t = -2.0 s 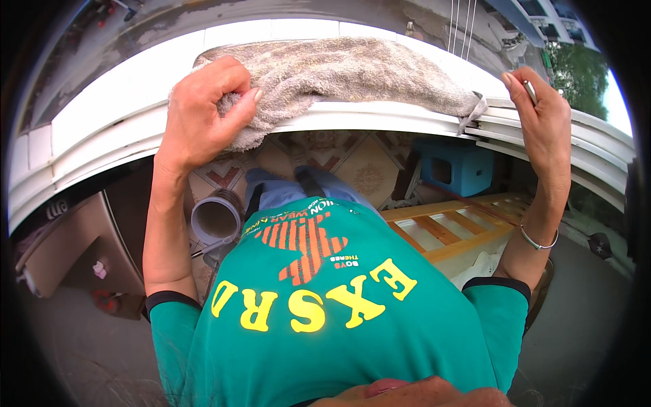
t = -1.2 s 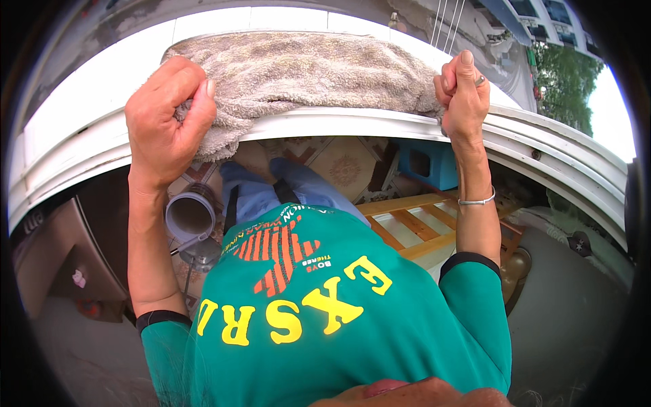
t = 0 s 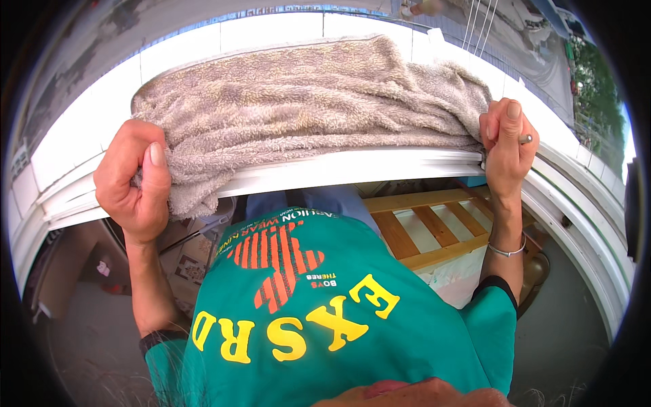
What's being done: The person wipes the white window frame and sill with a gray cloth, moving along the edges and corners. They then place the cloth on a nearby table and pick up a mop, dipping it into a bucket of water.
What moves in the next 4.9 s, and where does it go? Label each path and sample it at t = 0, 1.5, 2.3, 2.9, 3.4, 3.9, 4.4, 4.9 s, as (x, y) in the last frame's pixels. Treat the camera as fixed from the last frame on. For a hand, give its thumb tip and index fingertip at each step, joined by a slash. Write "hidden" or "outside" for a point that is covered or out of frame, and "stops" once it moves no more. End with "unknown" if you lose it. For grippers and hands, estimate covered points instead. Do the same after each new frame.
gray terry cloth: (310, 107) (255, 115) (213, 118) (237, 115) (74, 160) (28, 224) (66, 143) (72, 164)
thin white stick: (524, 139) (421, 126) (266, 139) (311, 139) (285, 125) (230, 99) (345, 77) (326, 121)
left hand: (155, 144)/(159, 150) (170, 128)/(166, 138) (163, 127)/(163, 135) (173, 116)/(173, 128) unknown
right hand: (504, 97)/(482, 133) (456, 134)/(468, 131) (302, 132)/(308, 125) (332, 137)/(348, 130) (94, 144)/(123, 149) outside/(223, 14) outside/(397, 39) (564, 170)/(538, 163)

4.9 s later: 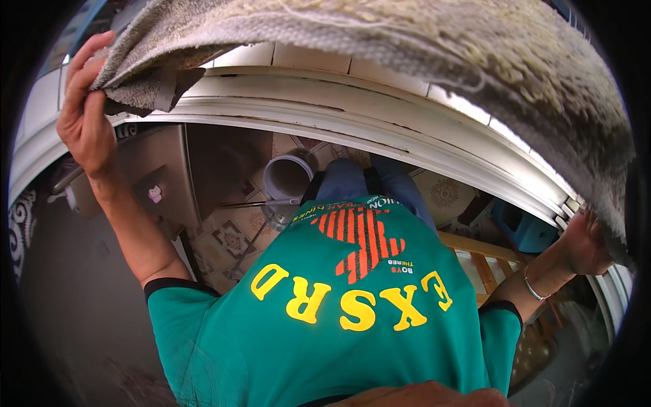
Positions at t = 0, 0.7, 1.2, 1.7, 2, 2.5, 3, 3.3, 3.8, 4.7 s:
gray terry cloth: (407, 36) (302, 93) (253, 87) (183, 115) (137, 113) outside (352, 107) (373, 108) (390, 109) (379, 102)
thin white stick: (507, 144) (472, 167) (328, 113) hidden hidden hidden (512, 148) (528, 149) hidden hidden
left hand: (103, 83)/(115, 58) (171, 114)/(180, 112) (197, 100)/(192, 112) (139, 100)/(124, 99) (104, 130)/(105, 121) unknown
right hand: (610, 230)/(596, 223) (493, 192)/(503, 194) (357, 123)/(355, 114) (177, 88)/(183, 80) (147, 74)/(162, 76) unknown

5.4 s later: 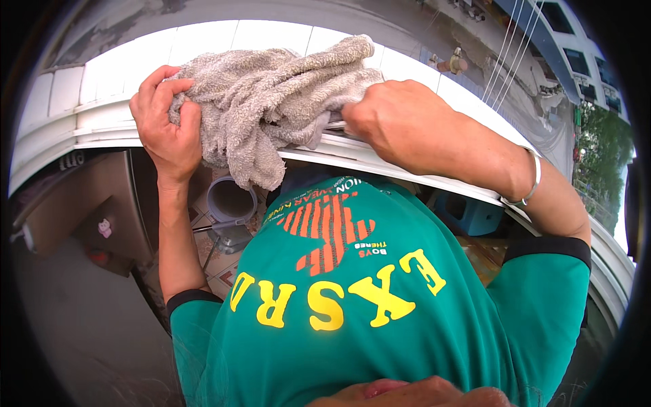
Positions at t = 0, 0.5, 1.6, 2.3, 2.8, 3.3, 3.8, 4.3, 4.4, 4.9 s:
gray terry cloth: (270, 100) (269, 113) (188, 75) (273, 44) (291, 115) (271, 114) (234, 101) (220, 123) (184, 119) (109, 119)
thin white stick: (336, 125) hidden hidden hidden (495, 179) (400, 150) (283, 117) hidden hidden hidden
left hand: (185, 101)/(190, 83) (189, 99)/(179, 70) (105, 113)/(103, 111) (103, 102)/(110, 93) (184, 94)/(173, 80) (174, 100)/(167, 89) (176, 109)/(170, 97) (181, 116)/(159, 97) (150, 120)/(128, 107) (109, 134)/(99, 122)
right hand: (368, 127)/(373, 129) (374, 136)/(385, 136) (198, 26)/(178, 17) (433, 38)/(415, 6) (501, 194)/(494, 173) (421, 160)/(435, 162) (309, 119)/(316, 116) (240, 98)/(246, 93) (190, 97)/(197, 89) (100, 120)/(108, 118)

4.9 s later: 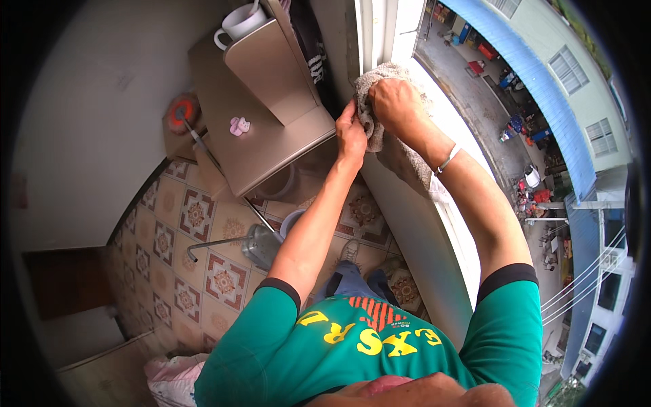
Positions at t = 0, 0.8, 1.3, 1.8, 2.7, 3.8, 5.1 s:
gray terry cloth: (378, 107) (452, 332) (442, 305) (437, 295) (448, 312) (439, 311) (379, 254)
thin white stick: hidden hidden hidden hidden (437, 180) (492, 331) (482, 319)
left hand: (361, 110)/(364, 92) (425, 298)/(432, 297) (398, 274)/(389, 275) (398, 250)/(391, 256) (413, 266)/(406, 268) (414, 258)/(416, 259) (384, 241)/(380, 247)
right hand: (381, 101)/(384, 108) (487, 367)/(490, 371) (484, 318)/(487, 317) (474, 315)/(476, 310) (462, 220)/(450, 188) (504, 341)/(509, 347) (492, 330)/(490, 324)

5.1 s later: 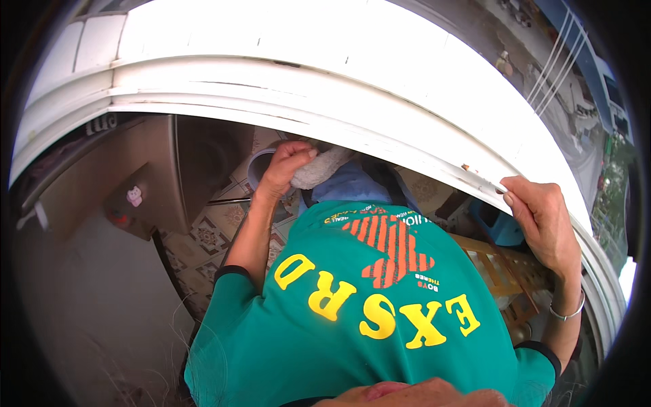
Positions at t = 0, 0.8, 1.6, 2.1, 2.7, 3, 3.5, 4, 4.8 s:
gray terry cloth: (320, 168) (299, 176) (309, 177) (168, 227) (169, 102) (229, 62) (218, 82) (271, 90) (383, 91)
thin white stick: (488, 183) (335, 128) (175, 88) (168, 126) outside (165, 51) hidden hidden hidden
left hand: (314, 151)/(317, 159) (297, 160)/(300, 167) (301, 162)/(302, 174) (134, 272)/(145, 238) unknown
right hand: (509, 196)/(503, 185) (400, 144)/(355, 114) (234, 84)/(192, 74) (206, 144)/(170, 133) outside (204, 47)/(171, 33) (136, 79)/(142, 77) (252, 43)/(245, 62) (416, 132)/(424, 132)

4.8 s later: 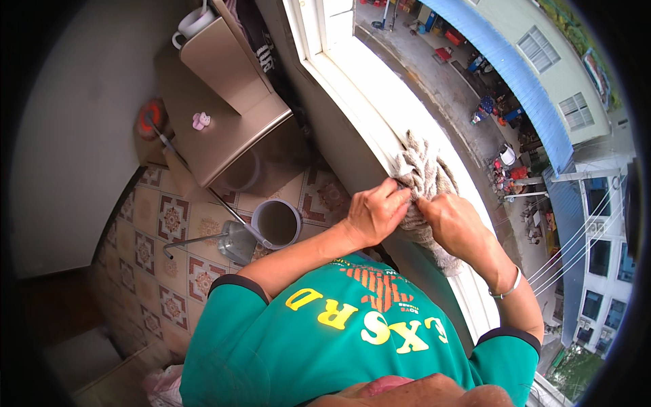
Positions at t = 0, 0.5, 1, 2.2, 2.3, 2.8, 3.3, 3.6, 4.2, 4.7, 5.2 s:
gray terry cloth: (427, 183) (494, 317) (470, 321) (458, 269) (454, 255) (433, 206) (485, 302) (478, 288) (454, 231) (363, 81) (370, 87)
thin white stick: hidden hidden (435, 352) (481, 347) (469, 316) (409, 236) (479, 370) (489, 344) hidden hidden hidden
left hand: (405, 205)/(409, 192) (457, 342)/(462, 335) (411, 275)/(409, 281) (449, 175)/(452, 172) (453, 181)/(455, 175) (447, 177)/(453, 156) (470, 241)/(501, 238) (456, 254)/(473, 251) (435, 245)/(446, 217) (345, 92)/(343, 67) (354, 102)/(351, 85)
right hand: (431, 212)/(434, 216) (481, 339)/(479, 341) (437, 363)/(439, 351) (471, 358)/(470, 360) (453, 330)/(455, 328) (404, 236)/(402, 230) (477, 377)/(482, 370) (487, 358)/(489, 353) (468, 282)/(466, 265) (366, 116)/(366, 120) (395, 114)/(395, 120)

